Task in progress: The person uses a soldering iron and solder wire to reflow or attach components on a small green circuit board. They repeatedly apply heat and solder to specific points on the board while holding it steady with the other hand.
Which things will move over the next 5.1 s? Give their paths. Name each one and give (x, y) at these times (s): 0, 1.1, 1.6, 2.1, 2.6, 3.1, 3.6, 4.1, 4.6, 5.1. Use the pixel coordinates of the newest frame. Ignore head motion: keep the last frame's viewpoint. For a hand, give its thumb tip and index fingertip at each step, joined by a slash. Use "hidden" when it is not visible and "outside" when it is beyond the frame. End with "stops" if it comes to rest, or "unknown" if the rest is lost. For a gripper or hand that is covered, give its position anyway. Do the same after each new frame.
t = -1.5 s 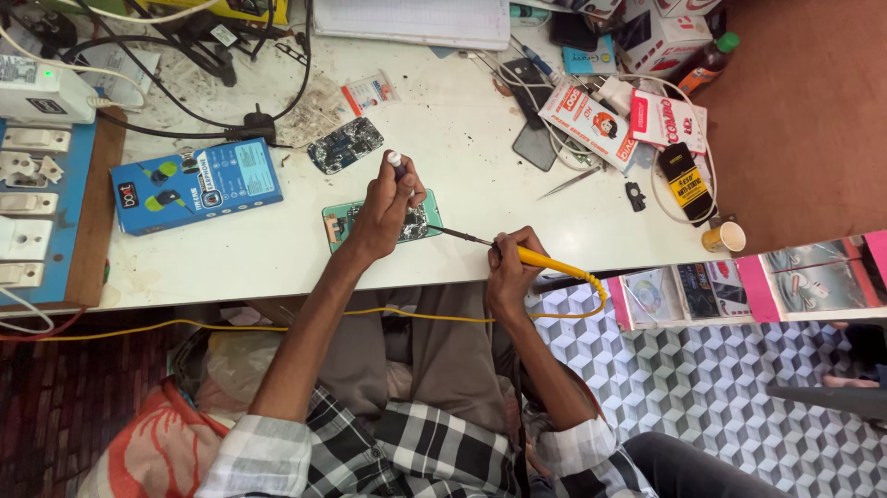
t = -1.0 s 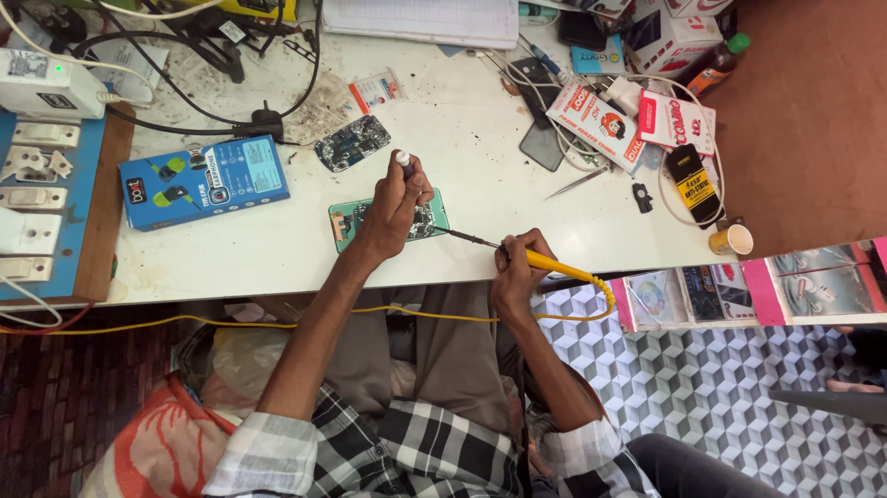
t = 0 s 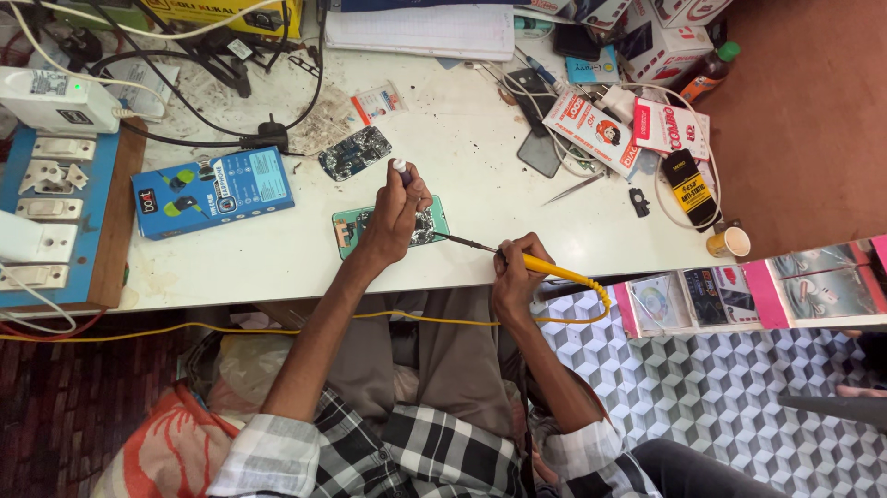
yellow soldering iron: (531, 261) (538, 247) (543, 242) (534, 259) (534, 260) (527, 257) (533, 260) stops
right hand: (507, 241)/(513, 257) (528, 229)/(532, 230) (529, 233)/(539, 222) (521, 243)/(525, 258) (518, 242)/(518, 254) stops

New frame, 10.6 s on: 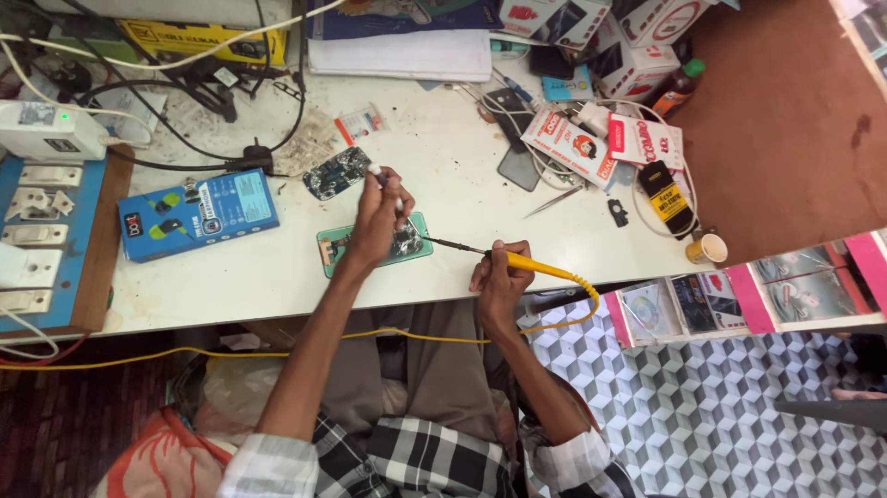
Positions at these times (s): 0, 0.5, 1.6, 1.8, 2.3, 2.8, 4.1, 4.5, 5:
small white-capped screwdriver: (384, 181) (375, 233) (374, 278) (349, 294) (335, 246) (383, 174) (359, 194) (317, 200) (390, 171)
dark green circuit board: (396, 243) (397, 253) (415, 220) stops
left hand: (395, 174)/(400, 181) (393, 243)/(376, 214) (377, 242)/(378, 266) (365, 260)/(371, 273) (348, 201)/(355, 215) (390, 171)/(394, 160) (366, 187)/(365, 175) (324, 188)/(324, 179) (400, 175)/(404, 163)

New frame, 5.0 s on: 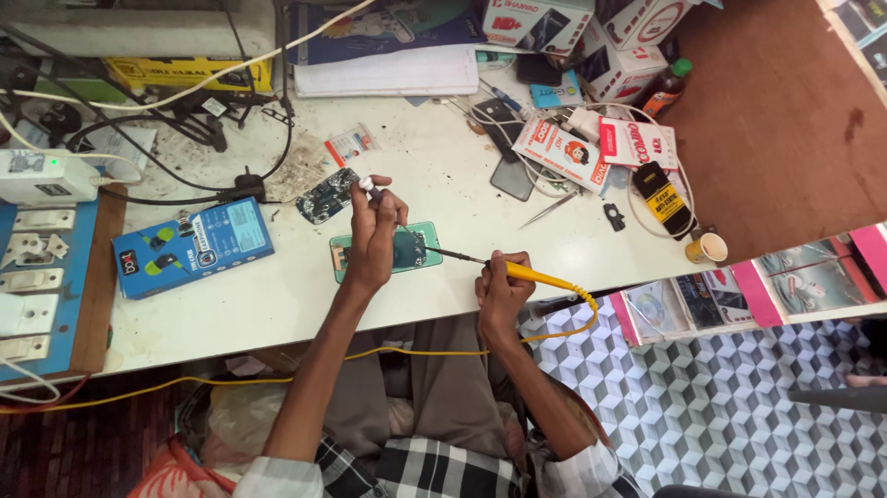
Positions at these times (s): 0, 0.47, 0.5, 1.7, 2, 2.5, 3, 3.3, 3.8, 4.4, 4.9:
yellow soldering iron: (514, 270) (510, 266) (508, 267) (515, 269) (509, 269) (515, 271) (500, 281) (478, 271) (435, 273) (428, 230) (449, 250)
small white-capped screwdriver: (376, 195) (388, 198) (387, 199) (393, 203) (394, 201) (394, 205) (396, 207) (396, 208) (392, 203) (388, 203) (383, 202)
left hand: (385, 198)/(389, 186) (398, 198)/(400, 189) (398, 199)/(399, 190) (404, 206)/(402, 203) (403, 206)/(401, 204) (402, 209)/(401, 207) (404, 212)/(403, 210) (403, 211)/(402, 207) (403, 213)/(398, 207) (401, 210)/(397, 202) (396, 209)/(392, 201)
right hand: (496, 251)/(500, 265) (491, 250)/(497, 263) (490, 250)/(497, 262) (495, 254)/(501, 270) (490, 254)/(495, 268) (496, 255)/(499, 269) (483, 262)/(491, 277) (458, 250)/(472, 275) (413, 249)/(428, 261) (398, 235)/(427, 231) (431, 238)/(447, 251)

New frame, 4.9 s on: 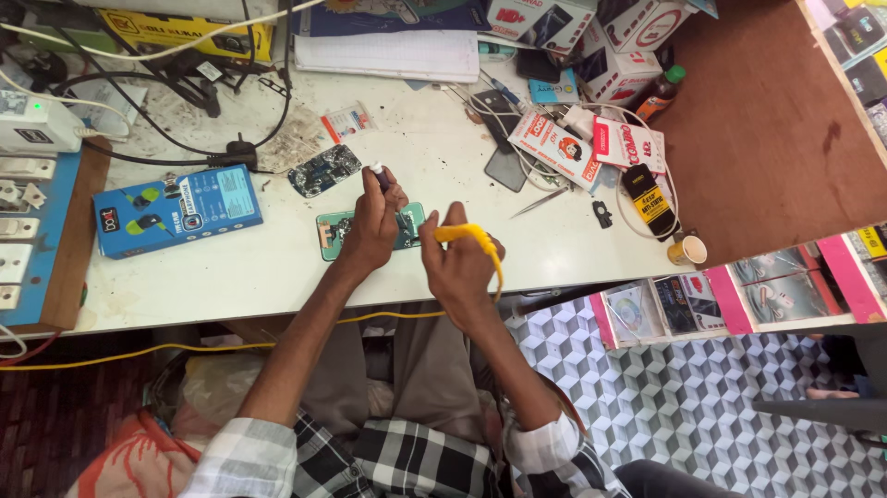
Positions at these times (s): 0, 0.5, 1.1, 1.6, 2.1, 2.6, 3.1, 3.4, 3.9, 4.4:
yellow soldering iron: (446, 232) (456, 224) (460, 266) (492, 254) (518, 246) stops
left hand: (395, 189)/(391, 181) (393, 178)/(390, 177) (387, 171)/(383, 173) (385, 173)/(385, 173) (383, 173)/(385, 179) (394, 176)/(395, 177) stops
right hand: (430, 218)/(444, 233) (434, 210)/(450, 228) (438, 258)/(435, 278) (484, 253)/(491, 246) (502, 230)/(495, 239) (501, 239)/(498, 255) (498, 237)/(499, 255) (498, 235)/(497, 255) (500, 236)/(495, 253) (501, 233)/(493, 249)

